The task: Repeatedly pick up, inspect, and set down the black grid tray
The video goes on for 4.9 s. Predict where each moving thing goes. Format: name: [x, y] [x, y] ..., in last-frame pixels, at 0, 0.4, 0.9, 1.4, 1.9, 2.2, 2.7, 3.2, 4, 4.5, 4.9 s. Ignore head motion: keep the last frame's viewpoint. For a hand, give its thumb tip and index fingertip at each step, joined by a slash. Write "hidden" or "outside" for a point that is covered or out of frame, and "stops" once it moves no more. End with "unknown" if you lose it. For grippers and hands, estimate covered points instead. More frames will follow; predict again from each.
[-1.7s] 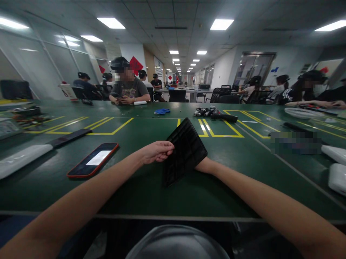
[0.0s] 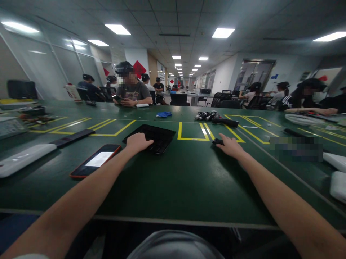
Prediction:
black grid tray: [151, 138] [146, 140] [147, 140] [147, 140] [150, 141] [156, 141] [187, 149] [191, 155] stops
small black clamp mount: [220, 142] [230, 144] [230, 144] [220, 144] [220, 144] [215, 144] hidden hidden hidden hidden hidden
left hand: [154, 140]/[145, 142] [158, 139]/[162, 135] [184, 164]/[188, 161] [173, 157]/[176, 160] [151, 139]/[143, 142] [158, 142]/[149, 145] [180, 153]/[177, 149] [183, 159]/[181, 152] [177, 149]/[176, 150] [180, 154]/[178, 153] [179, 153]/[175, 157]
right hand: [217, 143]/[219, 134] [206, 143]/[208, 134] [205, 144]/[205, 137] [217, 144]/[219, 141] [217, 144]/[219, 141] [211, 146]/[211, 141] [187, 158]/[184, 152] [188, 163]/[180, 154] unknown

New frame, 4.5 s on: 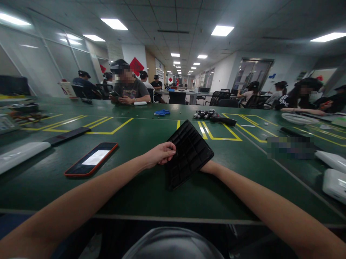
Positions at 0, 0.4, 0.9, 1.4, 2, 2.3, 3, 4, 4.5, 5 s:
black grid tray: [188, 154] [189, 154] [188, 154] [174, 137] [147, 140] [145, 139] [145, 139] [147, 140] [182, 146] [188, 153]
small black clamp mount: hidden hidden hidden [196, 143] [212, 143] [215, 146] [212, 143] [212, 143] hidden hidden
left hand: [177, 153]/[175, 151] [177, 152]/[172, 156] [178, 157]/[175, 150] [166, 141]/[161, 141] [150, 134]/[153, 132] [172, 156]/[180, 149] [180, 165]/[176, 163] [153, 141]/[143, 143] [175, 148]/[172, 146] [179, 156]/[176, 151]
right hand: [183, 160]/[178, 157] [184, 162]/[179, 152] [184, 161]/[177, 154] [193, 150]/[192, 138] [205, 143]/[207, 135] [184, 159]/[184, 147] [209, 144]/[211, 140] [209, 144]/[210, 140] [182, 155]/[179, 148] unknown

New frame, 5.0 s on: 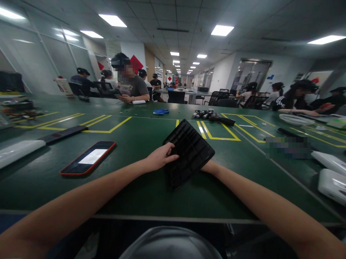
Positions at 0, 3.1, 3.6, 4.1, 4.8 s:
black grid tray: [187, 153] [186, 153] [186, 153] [185, 151] [148, 139]
left hand: [178, 156]/[175, 150] [174, 150]/[171, 154] [171, 145]/[167, 146] [175, 152]/[170, 148] [153, 134]/[155, 132]

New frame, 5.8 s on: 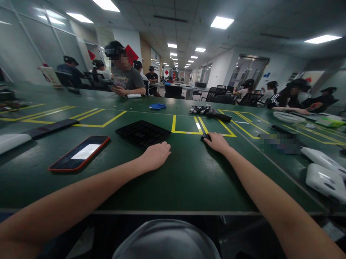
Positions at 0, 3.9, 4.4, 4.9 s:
black grid tray: [143, 135] hidden [181, 149] [178, 141]
left hand: [171, 153]/[168, 152] [163, 139]/[163, 137] [155, 135]/[153, 139] [171, 148]/[165, 141]

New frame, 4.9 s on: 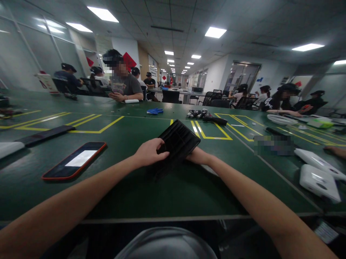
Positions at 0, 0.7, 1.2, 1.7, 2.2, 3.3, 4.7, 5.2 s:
black grid tray: [175, 146] [146, 140] [146, 142] [147, 144] [147, 143] [179, 152] stops
small black clamp mount: hidden [217, 144] [217, 144] [208, 141] [207, 141] hidden hidden hidden
left hand: [168, 152]/[163, 146] [158, 145]/[166, 143] [175, 164]/[180, 161] [167, 155]/[167, 159] [146, 138]/[146, 137] [167, 151]/[166, 146] [168, 146]/[165, 151] [167, 149]/[166, 154]
right hand: [178, 157]/[174, 149] [192, 144]/[193, 136] [194, 142]/[192, 136] [206, 139]/[210, 139] [206, 139]/[210, 140] unknown

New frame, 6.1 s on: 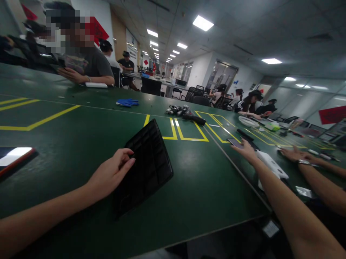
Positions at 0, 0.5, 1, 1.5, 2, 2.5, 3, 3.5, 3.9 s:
black grid tray: [142, 168] [141, 172] [140, 177] [140, 172] [138, 168] stops
dark-cased smartphone: [238, 145] [231, 147] [225, 148] [210, 151] stops

